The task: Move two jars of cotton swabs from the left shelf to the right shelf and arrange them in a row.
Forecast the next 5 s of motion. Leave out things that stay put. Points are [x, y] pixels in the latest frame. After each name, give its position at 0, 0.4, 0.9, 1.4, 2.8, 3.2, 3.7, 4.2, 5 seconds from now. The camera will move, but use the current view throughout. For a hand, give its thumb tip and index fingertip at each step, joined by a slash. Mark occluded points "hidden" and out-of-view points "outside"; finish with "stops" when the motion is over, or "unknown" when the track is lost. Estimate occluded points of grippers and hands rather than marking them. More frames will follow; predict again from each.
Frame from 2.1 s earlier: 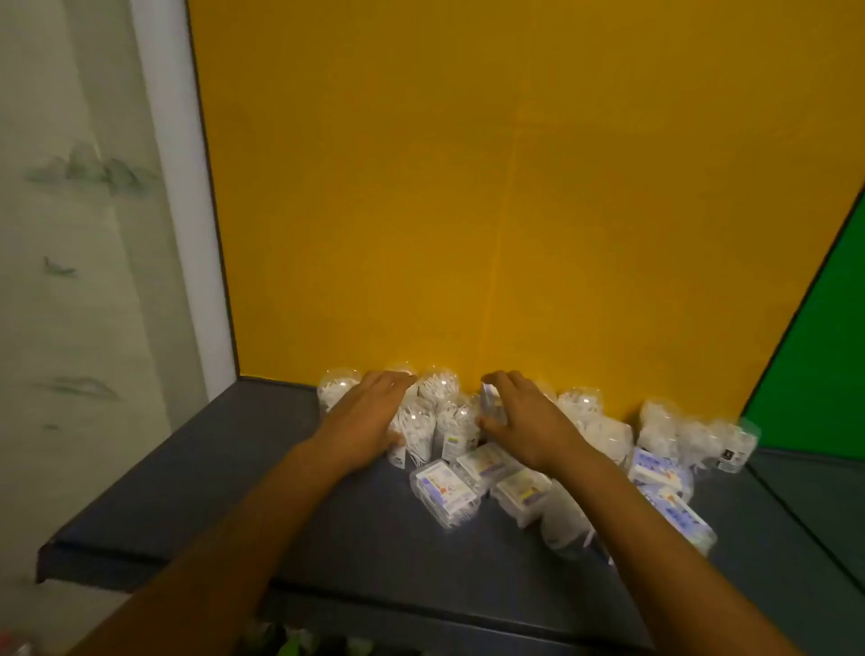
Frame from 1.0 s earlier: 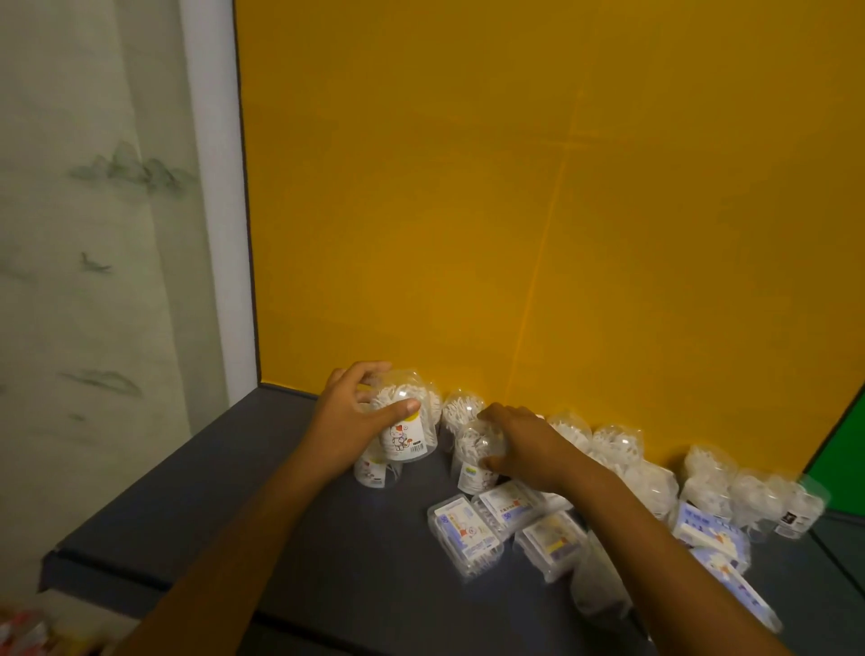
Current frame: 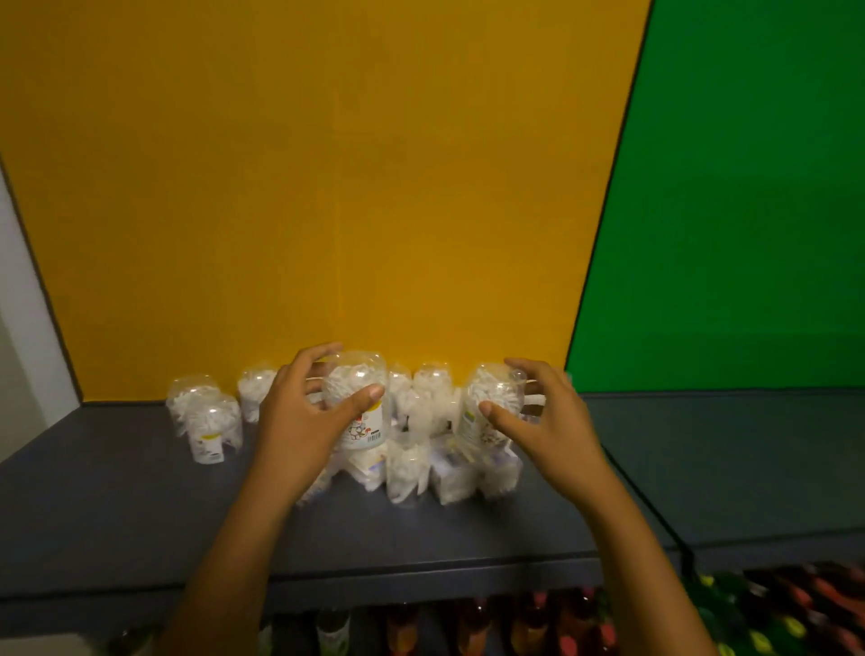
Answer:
clear cotton swab jar with white and yellow label: [355, 402] [557, 448] [677, 415] [649, 365] [636, 386] stops
clear cotton swab jar with white and yellow label: [492, 404] [691, 452] [807, 441] [748, 371] [664, 380] stops
left hand: [378, 386]/[346, 341] [585, 433]/[541, 379] [710, 406]/[664, 360] [673, 356]/[641, 327] [659, 393]/[610, 357] [640, 398]/[608, 350] [639, 400]/[604, 357] [622, 406]/[583, 356] [444, 550]/[363, 483]
right hand: [485, 404]/[504, 357] [704, 453]/[714, 396] [828, 440]/[835, 391] [759, 367]/[765, 334] [677, 375]/[676, 349] [672, 380]/[671, 354] [677, 373]/[673, 349] [668, 377]/[660, 342] [522, 461]/[503, 396]

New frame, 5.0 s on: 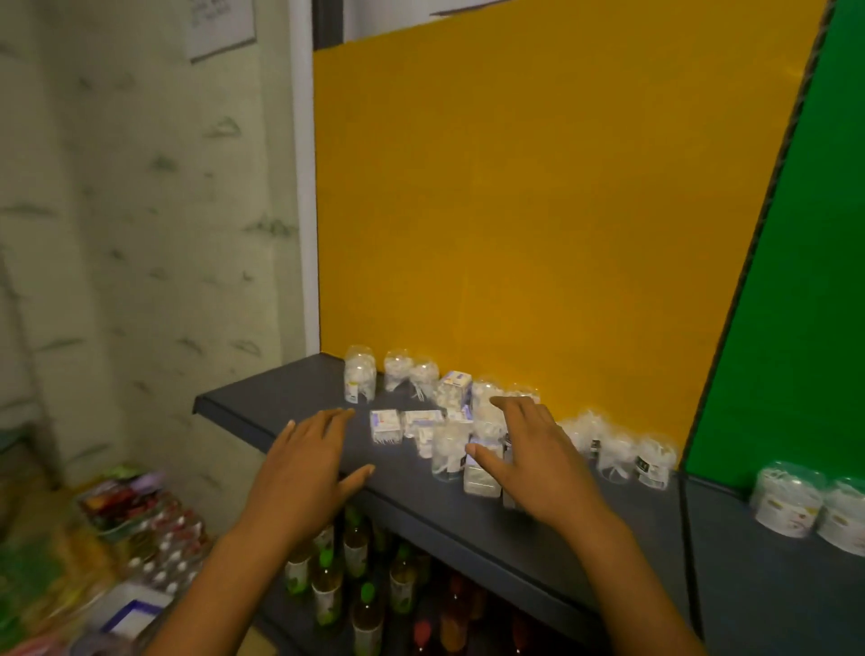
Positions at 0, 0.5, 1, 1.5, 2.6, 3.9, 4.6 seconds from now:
clear cotton swab jar with white and yellow label: [359, 379] [359, 379] [359, 379] [359, 379] [357, 360] [415, 388] [556, 465]
clear cotton swab jar with white and yellow label: [424, 377] [424, 377] [424, 377] [424, 377] [421, 376] [505, 407] [704, 554]
left hand: [378, 459]/[353, 399] [330, 390]/[318, 351] [305, 365]/[297, 338] [338, 360]/[343, 336] [353, 347]/[357, 328] [410, 374]/[416, 345] [557, 455]/[562, 409]
right hand: [468, 439]/[489, 393] [386, 369]/[405, 339] [360, 358]/[377, 333] [384, 360]/[400, 339] [406, 359]/[422, 344] [499, 429]/[491, 373] [677, 517]/[716, 505]

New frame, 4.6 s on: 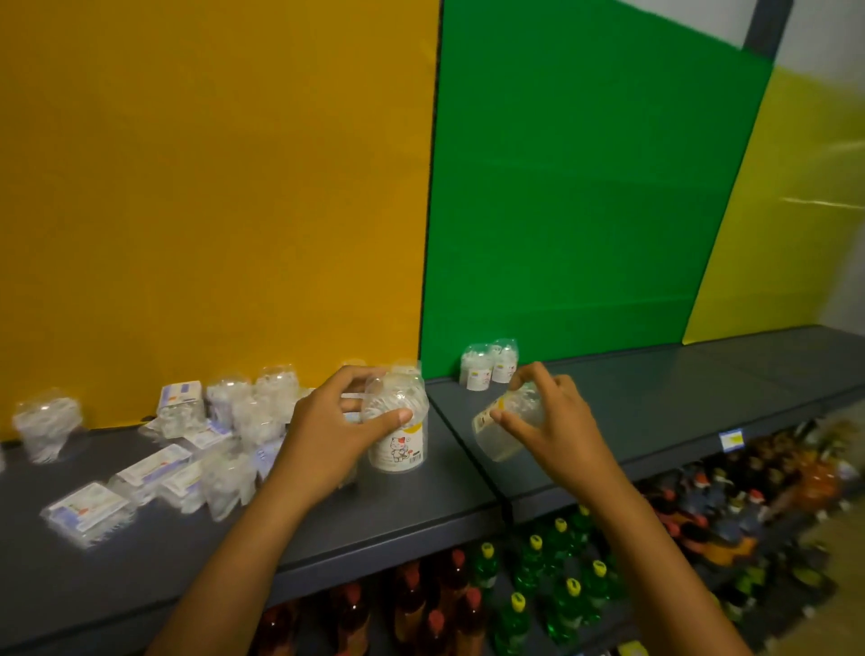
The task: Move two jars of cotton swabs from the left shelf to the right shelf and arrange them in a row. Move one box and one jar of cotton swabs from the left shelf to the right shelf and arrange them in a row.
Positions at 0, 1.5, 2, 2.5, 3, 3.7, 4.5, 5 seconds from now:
clear cotton swab jar with white and yellow label: [396, 422] [486, 380] stops
clear cotton swab jar with white and yellow label: [507, 423] [525, 366] [522, 368] [514, 378] [511, 381] [518, 376] stops
left hand: [406, 412]/[388, 369] [501, 368]/[485, 345] [515, 373]/[487, 354] [477, 385]/[461, 365] [480, 393]/[461, 372] [426, 429]/[406, 399] [221, 535]/[187, 497] [144, 430]/[119, 402]
right hand: [492, 409]/[509, 388] [532, 364]/[534, 334] [535, 366]/[536, 338] [532, 375]/[530, 346] [533, 380]/[528, 353] [495, 387]/[490, 354] [325, 436]/[321, 393] [245, 386]/[248, 353]

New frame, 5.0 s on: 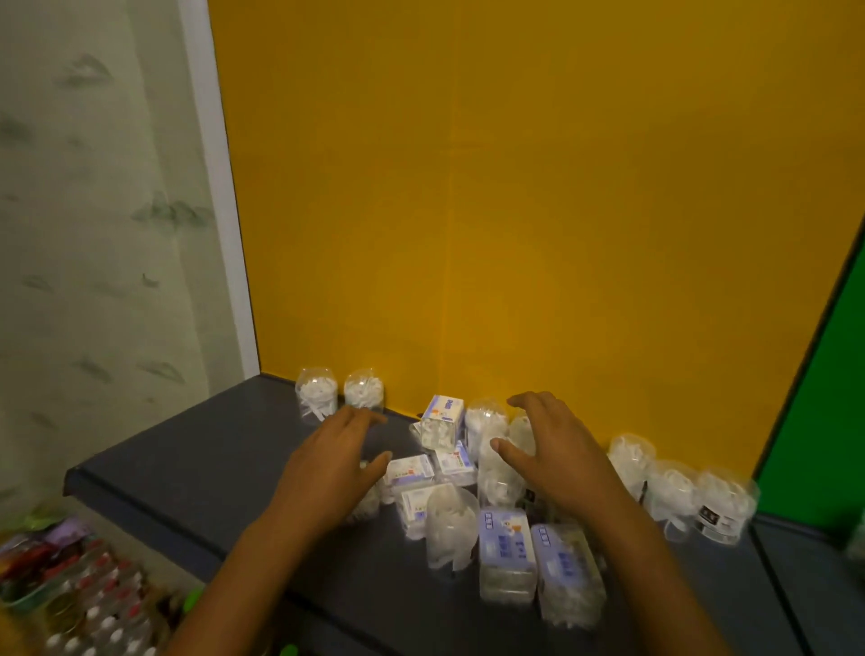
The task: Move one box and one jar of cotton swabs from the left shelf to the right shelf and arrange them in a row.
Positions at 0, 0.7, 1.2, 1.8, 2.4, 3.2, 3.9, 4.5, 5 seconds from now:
small clear box with blue and white label: [441, 421] [445, 420] [445, 418] [431, 373] [413, 358] [608, 483] [842, 580] outside outside
wide clear cotton swab jar with black-printed label: [485, 427] [485, 427] [485, 424] [486, 424] [502, 388] [862, 573] outside outside outside
left hand: [393, 446]/[386, 410] [439, 408]/[439, 376] [431, 418]/[439, 378] [423, 395]/[411, 353] [409, 373]/[403, 327] [627, 549]/[589, 436] outside/[839, 530] outside outside
right hand: [492, 434]/[506, 396] [475, 407]/[494, 385] [464, 400]/[484, 382] [452, 413]/[480, 378] [478, 383]/[510, 345] [847, 588]/outside outside outside outside

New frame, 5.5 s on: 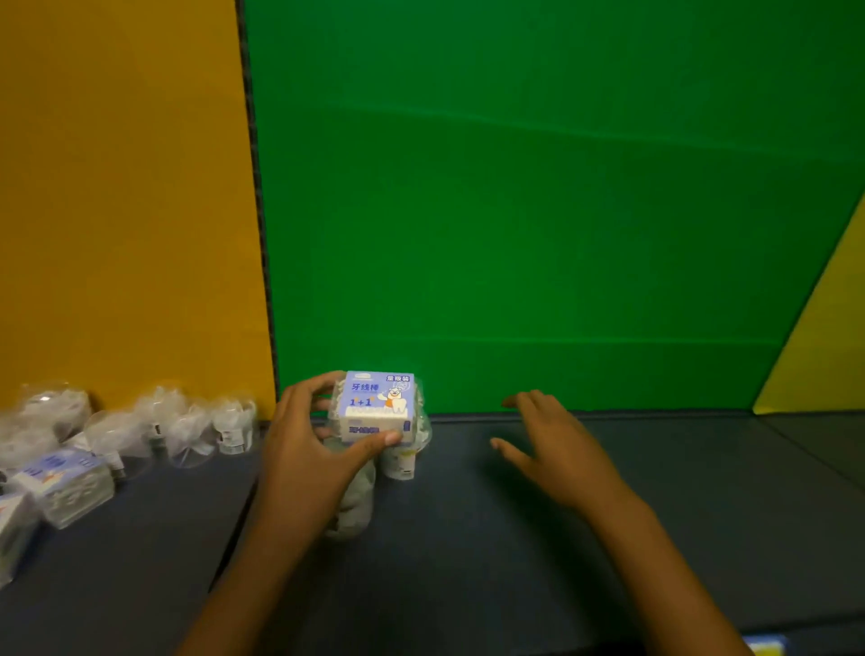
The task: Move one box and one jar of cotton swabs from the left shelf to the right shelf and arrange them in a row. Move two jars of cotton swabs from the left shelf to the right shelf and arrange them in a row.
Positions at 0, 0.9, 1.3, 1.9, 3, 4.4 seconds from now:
small clear box with blue and white label: [376, 407] [508, 421] [499, 418] stops
left hand: [394, 437]/[346, 374] [531, 436]/[490, 400] [516, 433]/[481, 402] [508, 421]/[486, 385] outside outside
right hand: [490, 436]/[504, 402] [553, 423]/[557, 410] [555, 424]/[558, 411] [551, 403]/[553, 379] [76, 568]/[114, 492] outside/[15, 424]

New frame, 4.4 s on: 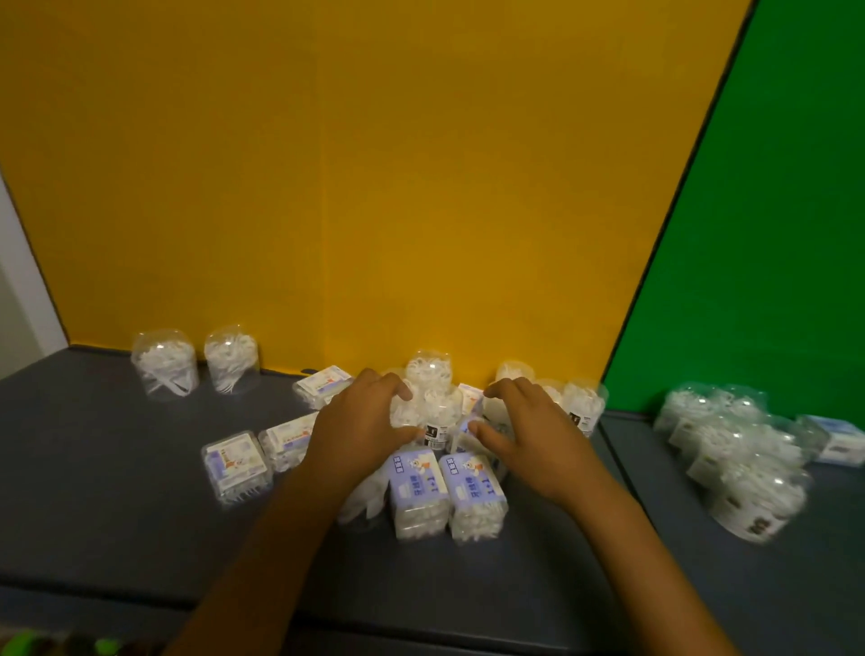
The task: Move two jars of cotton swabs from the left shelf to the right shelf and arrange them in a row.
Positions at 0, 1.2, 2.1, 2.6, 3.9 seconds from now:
small clear cotton swab jar: [404, 410] [310, 376] outside outside outside
small clear cotton swab jar with black label: [437, 421] [444, 390] outside outside outside
left hand: [425, 428]/[409, 393] [319, 373]/[319, 338] outside outside outside
right hand: [470, 420]/[483, 391] [433, 388]/[448, 352] outside outside outside

